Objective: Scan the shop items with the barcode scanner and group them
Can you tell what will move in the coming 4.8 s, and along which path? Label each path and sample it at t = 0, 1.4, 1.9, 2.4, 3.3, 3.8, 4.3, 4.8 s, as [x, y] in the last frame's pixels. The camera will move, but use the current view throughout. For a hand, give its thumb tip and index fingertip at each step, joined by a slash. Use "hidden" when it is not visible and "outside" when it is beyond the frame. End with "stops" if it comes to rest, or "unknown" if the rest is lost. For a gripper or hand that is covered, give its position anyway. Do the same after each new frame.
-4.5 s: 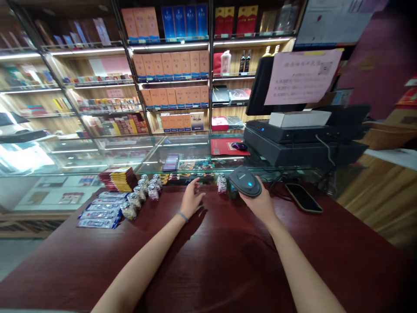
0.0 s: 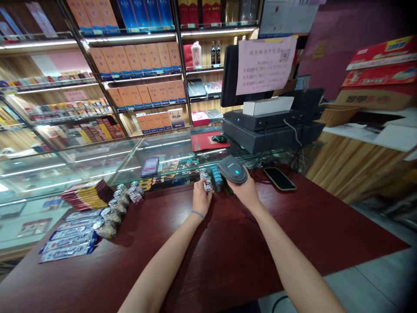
dark grey barcode scanner: [233, 170] [195, 209] [196, 211] [208, 197] [227, 174] [236, 169] [236, 169] hidden
small pink-label bottle with silver cap: [136, 196] [138, 196] [150, 198] [151, 201] [201, 197] [209, 192] stops
left hand: [210, 191]/[207, 181] [144, 199]/[139, 190] [142, 196]/[142, 190] [143, 198]/[145, 187] [202, 200]/[197, 190] [211, 197]/[208, 188] [213, 199]/[204, 184] [167, 194]/[159, 186]
right hand: [226, 180]/[232, 171] [192, 218]/[190, 204] [197, 220]/[192, 202] unknown

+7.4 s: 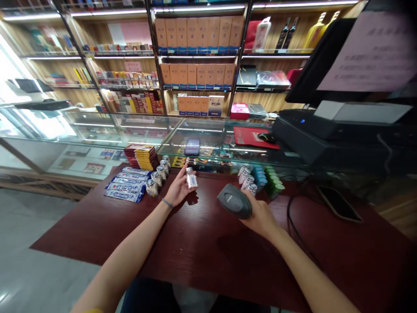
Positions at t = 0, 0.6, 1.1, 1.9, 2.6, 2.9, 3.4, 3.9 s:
dark grey barcode scanner: hidden [287, 178] [299, 175] [282, 178] [214, 203] [208, 210] [200, 219] [200, 221]
small pink-label bottle with silver cap: [192, 178] [243, 200] [253, 199] stops
small yellow-label bottle with silver cap: [152, 188] [152, 188] [152, 188] [152, 188] [151, 186] [152, 186] [164, 191] [164, 192]
left hand: [188, 177]/[187, 165] [246, 204]/[242, 192] [256, 205]/[256, 194] [223, 192]/[215, 180] [160, 190]/[146, 177] [158, 190]/[147, 181] [158, 189]/[162, 177] [161, 189]/[162, 175]

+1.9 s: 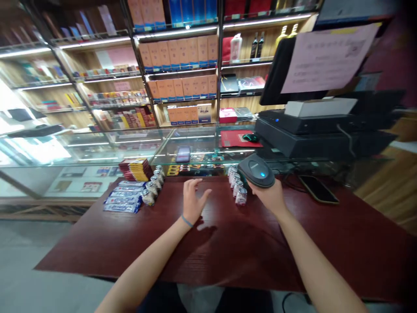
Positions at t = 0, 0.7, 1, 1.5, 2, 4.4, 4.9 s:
dark grey barcode scanner: [257, 172] [203, 203] [199, 210] [192, 219] [192, 221] hidden [256, 179]
small yellow-label bottle with silver cap: [148, 197] [146, 195] [146, 195] [157, 198] [158, 199] [222, 172] [222, 173]
left hand: [209, 191]/[202, 181] [155, 198]/[140, 187] [153, 198]/[142, 192] [151, 197]/[155, 185] [154, 197]/[155, 183] [224, 175]/[221, 169] [217, 178]/[211, 168]
right hand: [246, 182]/[249, 180] [207, 209]/[201, 198] [204, 216]/[197, 206] [202, 225]/[192, 209] [201, 227]/[193, 215] unknown

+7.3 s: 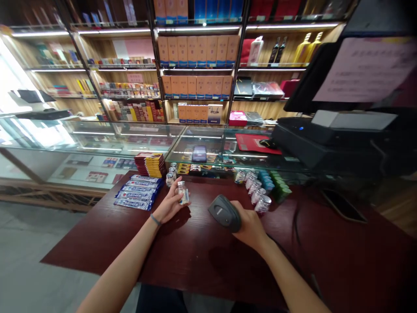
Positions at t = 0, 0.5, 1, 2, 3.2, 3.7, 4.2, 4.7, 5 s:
dark grey barcode scanner: [225, 213] [269, 193] [295, 188] [296, 188] [227, 209] [226, 211] [217, 221] [219, 218] [235, 206]
small yellow-label bottle with silver cap: [183, 194] [207, 190] [242, 179] [244, 180] stops
small yellow-label bottle with silver cap: [170, 180] [170, 180] [170, 180] [170, 180] [172, 180] [182, 181] [186, 184] [187, 185] [191, 188]
left hand: [183, 193]/[181, 177] [209, 187]/[204, 177] [242, 183]/[241, 175] [245, 186]/[243, 174] [178, 186]/[170, 172] [179, 182]/[174, 172] [183, 186]/[182, 173] [184, 186]/[179, 172] [192, 189]/[187, 178]
right hand: [234, 223]/[228, 208] [263, 203]/[268, 187] [281, 194]/[292, 181] [279, 193]/[290, 181] [229, 216]/[227, 205] [232, 218]/[228, 202] [230, 227]/[222, 215] [231, 224]/[222, 209] [242, 211]/[238, 198]

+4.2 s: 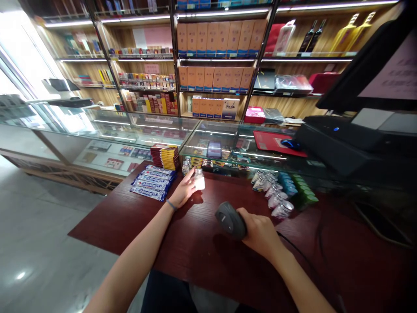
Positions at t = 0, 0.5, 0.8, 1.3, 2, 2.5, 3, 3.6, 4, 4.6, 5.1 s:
dark grey barcode scanner: [231, 221] [233, 218] [252, 208] [308, 195] [324, 197] [327, 196] [298, 200] [243, 205] [241, 208] [229, 217] [231, 216]
small yellow-label bottle with silver cap: [199, 179] [201, 180] [204, 184] [244, 184] [265, 190] [266, 189] [263, 191] stops
small yellow-label bottle with silver cap: [186, 168] [186, 168] [186, 168] [186, 168] [186, 168] [186, 168] [186, 168] [186, 168] [186, 169] [203, 180] [201, 181]
left hand: [197, 181]/[195, 167] [198, 181]/[193, 166] [206, 185]/[201, 173] [246, 186]/[240, 175] [264, 193]/[268, 185] [264, 196]/[266, 181] [226, 177]/[221, 164] [193, 174]/[182, 159] [189, 174]/[187, 164] [201, 178]/[201, 167] [199, 178]/[199, 167]
right hand: [244, 228]/[236, 215] [245, 226]/[237, 210] [259, 214]/[256, 200] [299, 203]/[312, 195] [312, 203]/[329, 199] [314, 203]/[330, 198] [285, 204]/[297, 195] [242, 213]/[244, 203] [241, 216]/[241, 204] [240, 227]/[232, 209] [243, 226]/[235, 212]

